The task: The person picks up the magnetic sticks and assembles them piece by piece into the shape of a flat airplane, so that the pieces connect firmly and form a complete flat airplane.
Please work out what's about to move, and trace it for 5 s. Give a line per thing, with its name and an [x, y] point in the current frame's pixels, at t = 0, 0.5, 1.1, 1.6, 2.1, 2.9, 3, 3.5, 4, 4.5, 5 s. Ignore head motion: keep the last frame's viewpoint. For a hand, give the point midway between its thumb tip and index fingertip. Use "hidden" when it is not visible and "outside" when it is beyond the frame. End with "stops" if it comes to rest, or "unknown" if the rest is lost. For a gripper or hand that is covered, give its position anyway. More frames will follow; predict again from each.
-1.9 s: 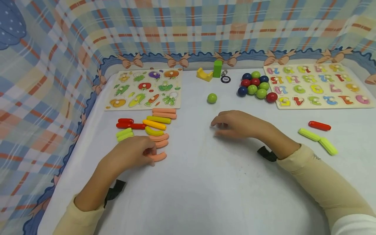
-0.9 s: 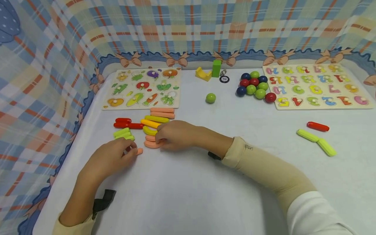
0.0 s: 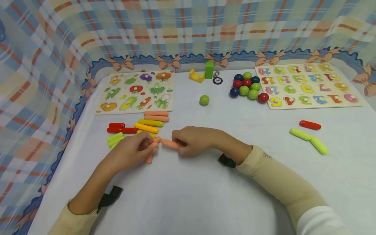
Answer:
pink curved magnetic stick: [152, 149] [162, 148] [164, 147] [173, 145] [179, 145] [187, 145] stops
pink curved magnetic stick: [170, 144] [176, 139] [188, 137] [188, 130] [186, 127] stops
short lime green magnetic stick: [117, 143] [117, 143] [117, 143] [117, 143] [117, 143] [117, 143] [117, 143] [117, 143] [120, 145] [125, 146] [178, 123]
left hand: [157, 147] [167, 143] [169, 141] [178, 138] [181, 135] [189, 144] [188, 144] [166, 143] [120, 150] [129, 150] [179, 128]
right hand: [180, 148] [187, 144] [183, 134] [187, 134] [187, 129] [188, 123] [188, 123] [196, 122] [221, 107] [225, 110] [222, 114]

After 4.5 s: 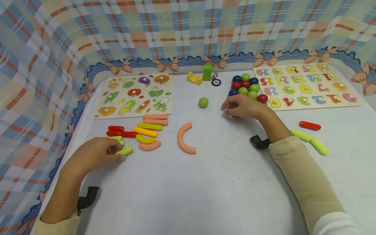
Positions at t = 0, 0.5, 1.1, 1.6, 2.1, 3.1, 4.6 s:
short lime green magnetic stick: [124, 151] [177, 127] [199, 121] [197, 124] stops
green magnetic ball: [203, 102] [203, 102] [203, 102] [203, 102] [203, 103] [222, 117] [208, 125]
left hand: [128, 154] [178, 131] [199, 123] [196, 127] [194, 128] [203, 127] [196, 128]
right hand: [224, 112] [221, 116] [219, 112] [218, 113] [203, 104] [219, 120] [208, 127]

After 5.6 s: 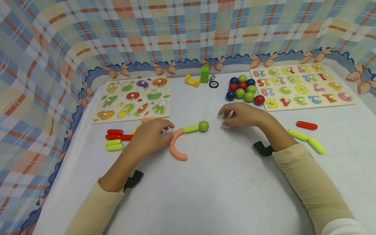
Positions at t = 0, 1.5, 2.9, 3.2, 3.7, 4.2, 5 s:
short lime green magnetic stick: [115, 148] [117, 151] [200, 111] [204, 120] [203, 115] stops
green magnetic ball: [248, 97] [248, 97] [248, 97] [248, 97] [248, 97] [243, 99] [213, 106]
left hand: [175, 132] [119, 152] [207, 116] [211, 123] [209, 129] stops
right hand: [222, 120] [242, 110] [245, 111] [247, 110] [254, 98] [243, 99] [214, 103]

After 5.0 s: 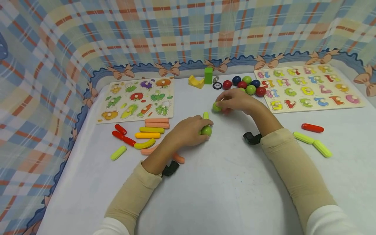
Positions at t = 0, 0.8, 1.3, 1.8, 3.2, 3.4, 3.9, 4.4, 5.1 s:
green magnetic ball: [217, 107] [204, 109] stops
yellow curved magnetic stick: [145, 144] [145, 144] [145, 144] [145, 144] [143, 135] [144, 131] [171, 107] [215, 102] [216, 106]
left hand: [212, 131] [211, 131] [211, 128] [191, 129] [149, 134] [152, 124] [175, 109] [215, 103] [213, 108]
right hand: [217, 104] [207, 106] [217, 112] [229, 119] [230, 118] [230, 118] [230, 117] stops

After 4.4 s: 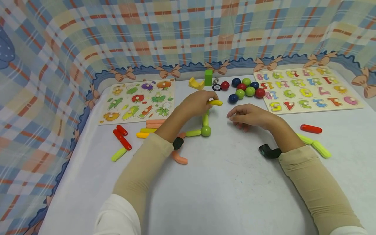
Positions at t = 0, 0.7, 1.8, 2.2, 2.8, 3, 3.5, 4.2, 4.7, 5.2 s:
dark blue magnetic ball: [233, 99] [233, 99] [227, 113] [225, 110] [225, 108] stops
long orange-yellow magnetic stick: [145, 135] [145, 135] [145, 135] [145, 135] [145, 135] [145, 135] [145, 135] [145, 135] [145, 135] [153, 138]
left hand: [215, 105] [213, 109] [212, 108] [211, 109] [212, 109] [211, 109] [211, 109] [181, 108] [156, 133] [158, 139]
right hand: [230, 118] [231, 116] [227, 114] [226, 111] [225, 108] [225, 108] [225, 107] [234, 115] stops

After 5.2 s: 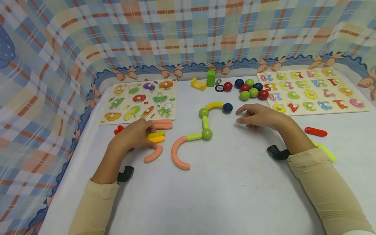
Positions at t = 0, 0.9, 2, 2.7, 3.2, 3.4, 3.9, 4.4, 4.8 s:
long yellow magnetic stick: [154, 134] [166, 123] [227, 126] [231, 125] stops
left hand: [159, 140] [172, 124] [231, 123] [232, 126] [232, 127] [231, 127] [231, 127] [212, 121] [157, 133]
right hand: [237, 118] [236, 111] [231, 106] [231, 106] [231, 106] [231, 106] [231, 106] [237, 98] [241, 95]

